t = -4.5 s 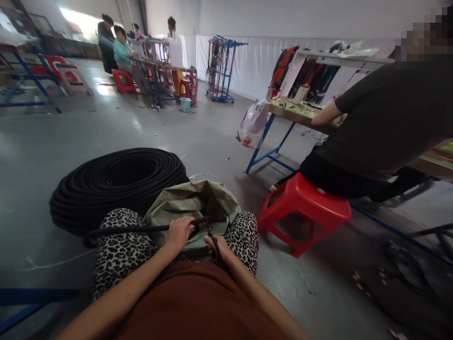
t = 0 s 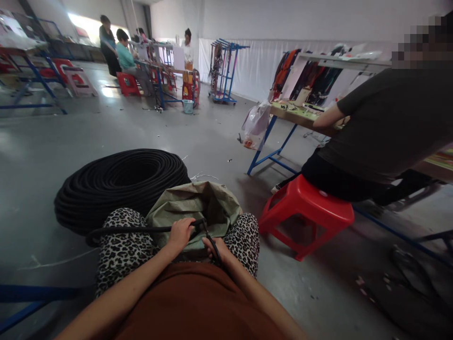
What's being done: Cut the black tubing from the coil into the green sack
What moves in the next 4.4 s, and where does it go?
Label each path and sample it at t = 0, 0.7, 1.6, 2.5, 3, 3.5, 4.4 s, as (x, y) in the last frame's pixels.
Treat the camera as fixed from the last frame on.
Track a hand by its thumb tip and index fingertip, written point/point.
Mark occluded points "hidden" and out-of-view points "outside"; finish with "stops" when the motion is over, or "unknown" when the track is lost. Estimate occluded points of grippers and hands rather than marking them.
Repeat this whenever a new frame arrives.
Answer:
black tubing: (153, 230) (154, 229) (152, 228) (153, 228) (147, 227) (132, 149) (191, 209)
black-handled scissors: (211, 240) (210, 239) (209, 239) (210, 240) (212, 234) (215, 228) (258, 164)
left hand: (192, 227)/(196, 222) (192, 228)/(197, 223) (187, 229)/(192, 223) (188, 229)/(192, 224) (185, 222)/(188, 217) (136, 153)/(135, 145) (124, 261)/(129, 248)

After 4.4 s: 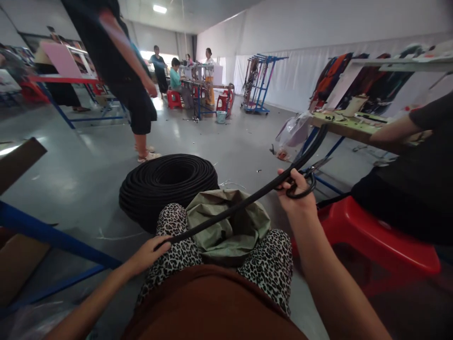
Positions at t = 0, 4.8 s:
black tubing: (230, 212) (180, 226)
left hand: (169, 246)/(173, 237) (214, 217)/(215, 214)

